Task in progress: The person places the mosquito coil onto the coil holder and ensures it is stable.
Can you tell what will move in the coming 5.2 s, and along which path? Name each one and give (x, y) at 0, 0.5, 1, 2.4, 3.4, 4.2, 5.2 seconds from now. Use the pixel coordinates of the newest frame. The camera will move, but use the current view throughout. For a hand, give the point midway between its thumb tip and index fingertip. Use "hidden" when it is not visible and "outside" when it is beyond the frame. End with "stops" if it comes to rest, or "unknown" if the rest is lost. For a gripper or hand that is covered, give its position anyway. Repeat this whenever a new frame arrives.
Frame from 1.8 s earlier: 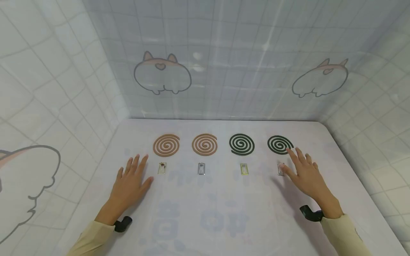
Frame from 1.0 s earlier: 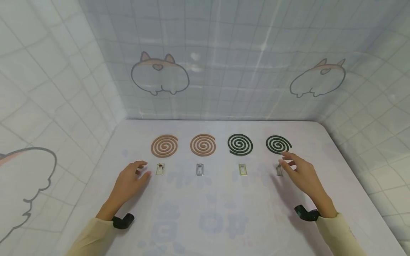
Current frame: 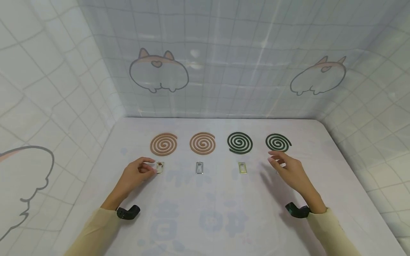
right hand: (265, 156) (260, 155) (252, 152) (232, 148) (214, 145) (193, 145) (174, 148)

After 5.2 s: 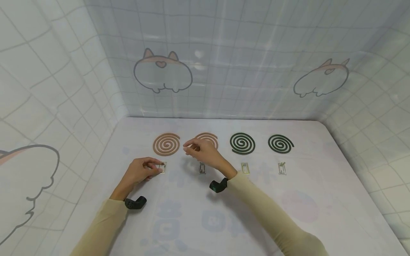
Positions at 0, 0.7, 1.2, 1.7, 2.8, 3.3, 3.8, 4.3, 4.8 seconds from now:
right hand: (177, 149) (167, 151) (161, 153) (160, 150) (168, 145) stops

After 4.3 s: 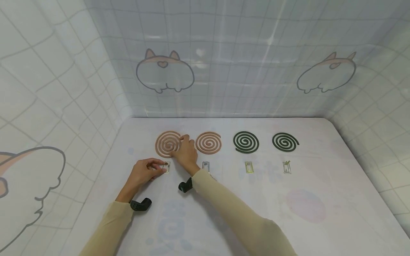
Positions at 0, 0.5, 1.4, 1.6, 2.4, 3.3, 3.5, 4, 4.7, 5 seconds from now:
brown spiral mosquito coil: (169, 144) (169, 145) (171, 146) (170, 146) (166, 145) (164, 152) (164, 154) (165, 156) stops
right hand: (169, 146) (169, 144) (164, 146) (163, 145) (160, 147) (160, 154) (160, 155) (160, 158) (160, 161) (160, 161)

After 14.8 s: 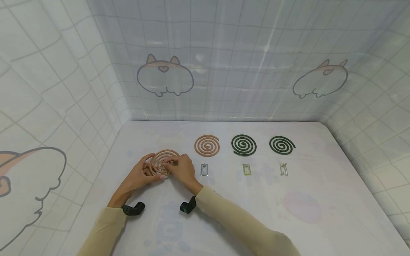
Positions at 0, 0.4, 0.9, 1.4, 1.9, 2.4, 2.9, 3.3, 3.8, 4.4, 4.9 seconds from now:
left hand: (151, 165) (150, 165) (149, 165) (148, 166) (143, 167) (143, 164) (155, 165) (171, 168) (186, 171) (193, 170) (195, 168)
right hand: (157, 164) (158, 164) (160, 163) (162, 162) (165, 161) (171, 159) (176, 158) (180, 155) (190, 152) (197, 150) (201, 148)

